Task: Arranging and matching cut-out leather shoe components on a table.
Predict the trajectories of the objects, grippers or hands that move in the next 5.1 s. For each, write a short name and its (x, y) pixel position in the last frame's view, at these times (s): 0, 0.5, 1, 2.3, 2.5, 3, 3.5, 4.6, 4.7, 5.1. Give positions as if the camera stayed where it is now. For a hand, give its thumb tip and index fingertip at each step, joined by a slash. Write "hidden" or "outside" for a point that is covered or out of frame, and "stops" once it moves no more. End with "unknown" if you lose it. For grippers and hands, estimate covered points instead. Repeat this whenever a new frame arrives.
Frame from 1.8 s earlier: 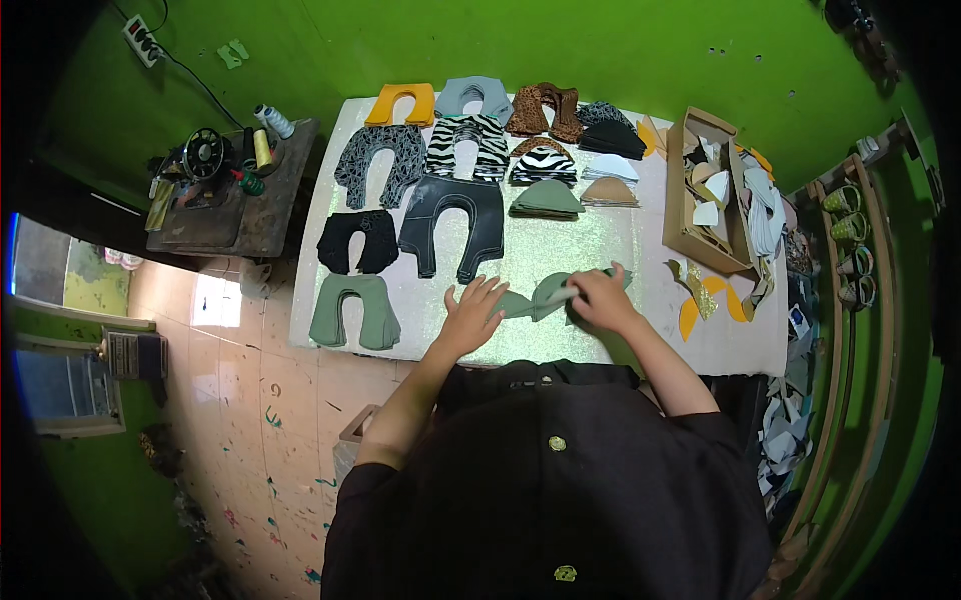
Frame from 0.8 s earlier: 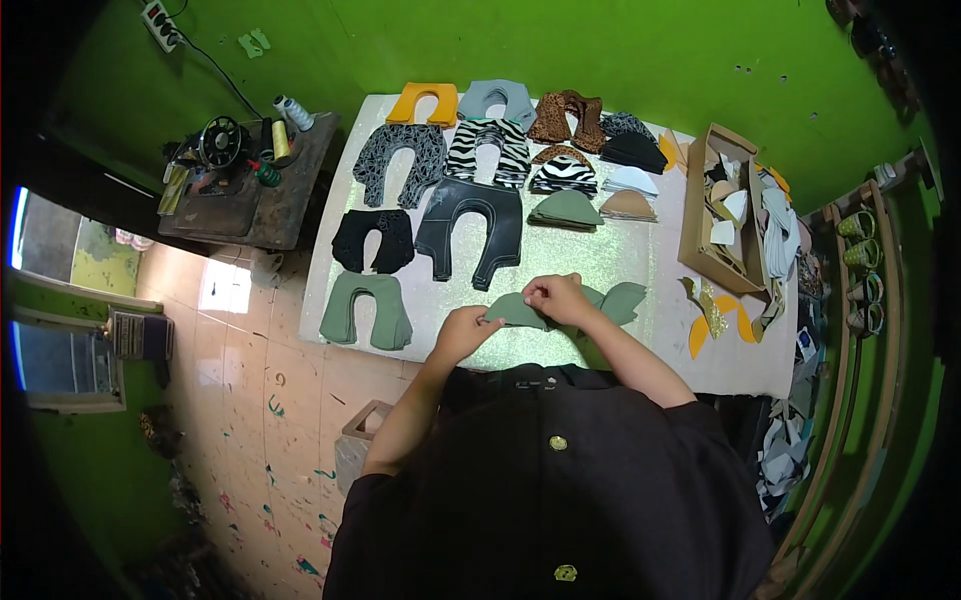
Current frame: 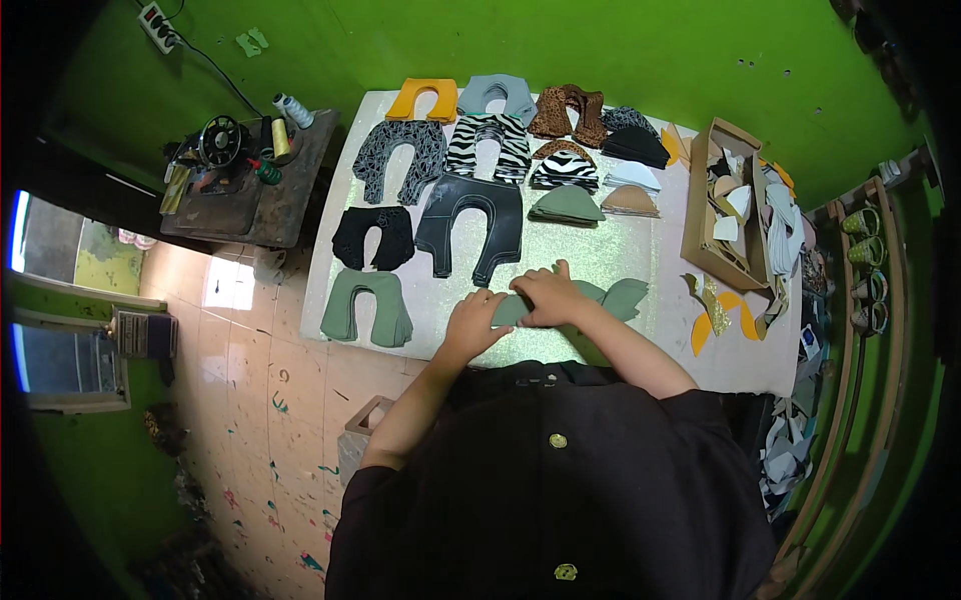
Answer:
green half-round leather pieces: (510, 310) (531, 316) (531, 316) (531, 316) (531, 316) (531, 316) (531, 316) hidden hidden hidden
green half-round leather pieces: (589, 291) (563, 299) (577, 287) (575, 278) (569, 275) (566, 275) (558, 280) (510, 310) (513, 310) (520, 310)
left hand: (510, 332)/(505, 298) (509, 325)/(505, 291) (523, 319)/(528, 297) (561, 293)/(560, 244) (555, 288)/(556, 275) (555, 285)/(555, 272) (546, 286)/(544, 274) (498, 330)/(490, 303) (493, 331)/(483, 310) (496, 329)/(490, 315)
right hand: (526, 313)/(520, 296) (559, 305)/(557, 276) (605, 289)/(605, 285) (603, 284)/(602, 272) (589, 285)/(586, 271) (577, 288)/(573, 268) (572, 286)/(571, 277) (530, 327)/(531, 300) (537, 326)/(541, 303) (547, 327)/(550, 314)

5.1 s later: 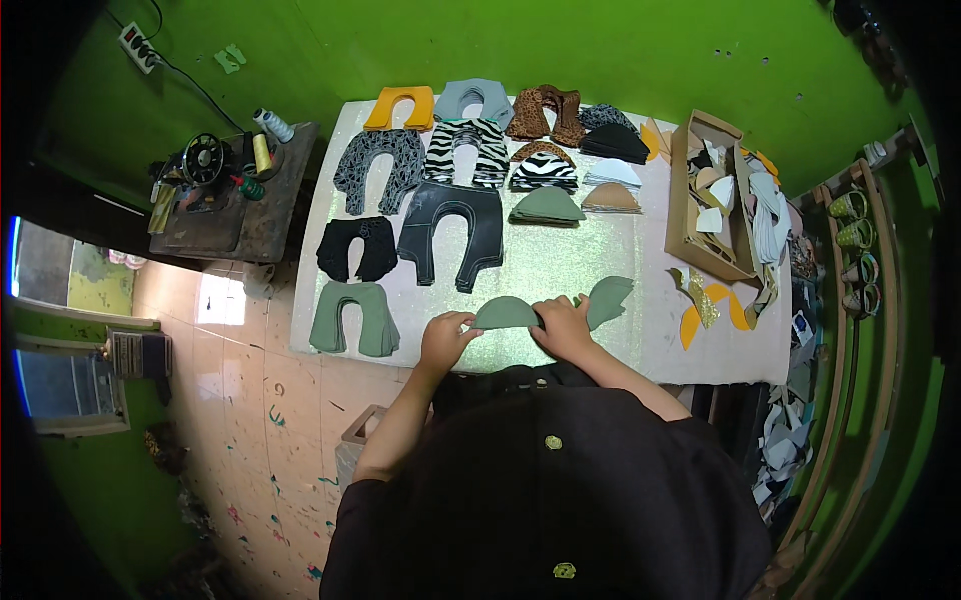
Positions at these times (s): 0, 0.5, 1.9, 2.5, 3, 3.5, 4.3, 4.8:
green half-round leather pieces: (506, 313) (539, 304) (561, 315) (560, 311) hidden hidden hidden hidden
green half-round leather pieces: (608, 297) (621, 297) (599, 298) (616, 294) (539, 303) (545, 313) (557, 302) (562, 260)
left hand: (483, 334)/(476, 320) (511, 321)/(507, 304) (547, 320)/(560, 295) (544, 309)/(552, 285) (522, 302)/(520, 280) (537, 326)/(531, 303) (550, 314)/(554, 286) (547, 260)/(531, 232)
right hand: (534, 329)/(536, 316) (610, 310)/(599, 286) (572, 309)/(580, 283) (615, 303)/(618, 298) (546, 316)/(555, 303) (545, 327)/(556, 307) (566, 315)/(562, 285) (575, 270)/(585, 256)

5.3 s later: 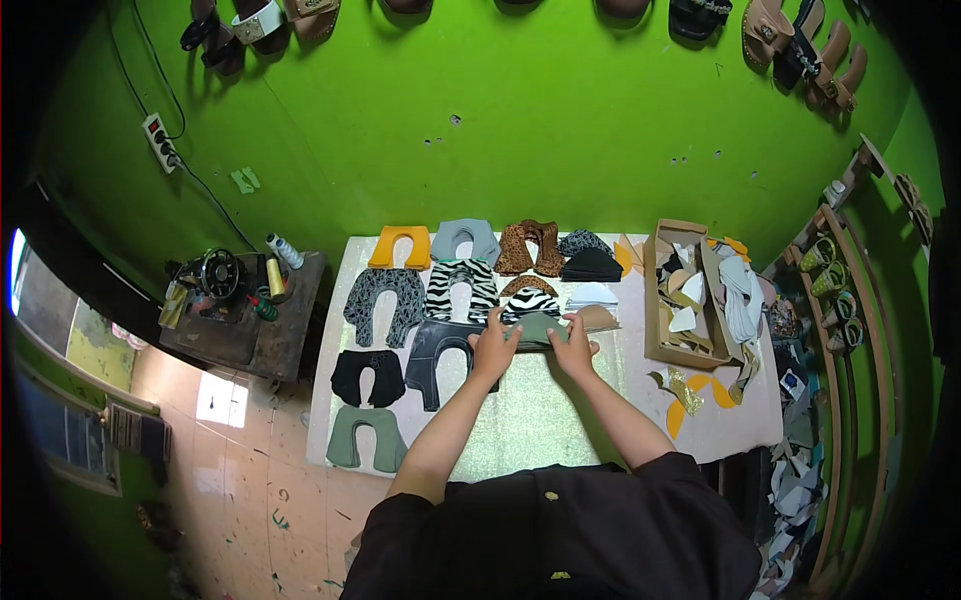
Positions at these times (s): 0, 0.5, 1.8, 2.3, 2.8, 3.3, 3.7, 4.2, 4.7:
left hand: (521, 330)/(501, 312) (522, 349)/(529, 323) (537, 349)/(521, 313) (533, 346)/(526, 317) (513, 337)/(506, 311) (551, 366)/(530, 336) (656, 381)/(659, 351) (665, 376)/(662, 351) (659, 373)/(660, 356)
right hand: (550, 332)/(566, 318) (545, 342)/(541, 321) (550, 352)/(556, 324) (542, 352)/(541, 329) (617, 348)/(628, 323) (677, 372)/(684, 359) (714, 380)/(715, 372) (677, 309)/(671, 295) (666, 316)/(662, 314)

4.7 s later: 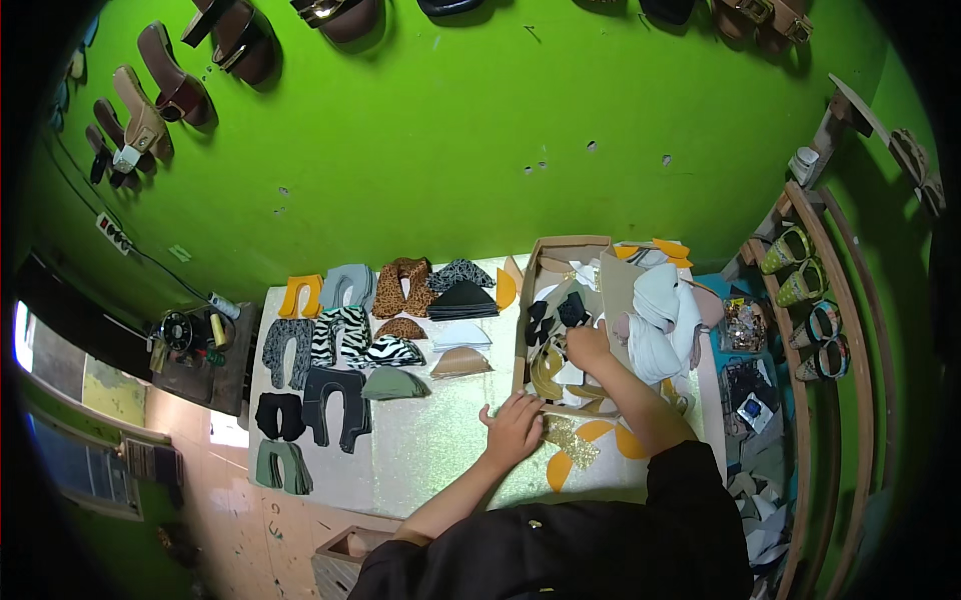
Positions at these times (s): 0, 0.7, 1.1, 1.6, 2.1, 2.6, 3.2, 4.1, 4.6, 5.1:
green leather piece with pale backing: hidden hidden (592, 281) (509, 401) (479, 459) (415, 392) (409, 376) (413, 368) (416, 378) (416, 378)
left hand: (541, 421)/(543, 402) (540, 422)/(543, 405) (539, 421)/(543, 402) (508, 418)/(514, 405) (473, 476)/(476, 467) (392, 409)/(393, 387) (390, 384)/(382, 368) (386, 378)/(385, 376) (391, 385)/(390, 362) (411, 397)/(405, 370)
right hand: (575, 345)/(573, 342) (573, 315)/(567, 309) (589, 292)/(586, 268) (514, 430)/(521, 395) (492, 449)/(483, 432) (422, 394)/(430, 397) (417, 381)/(426, 380) (417, 377)/(423, 376) (409, 393)/(406, 364) (419, 406)/(413, 368)

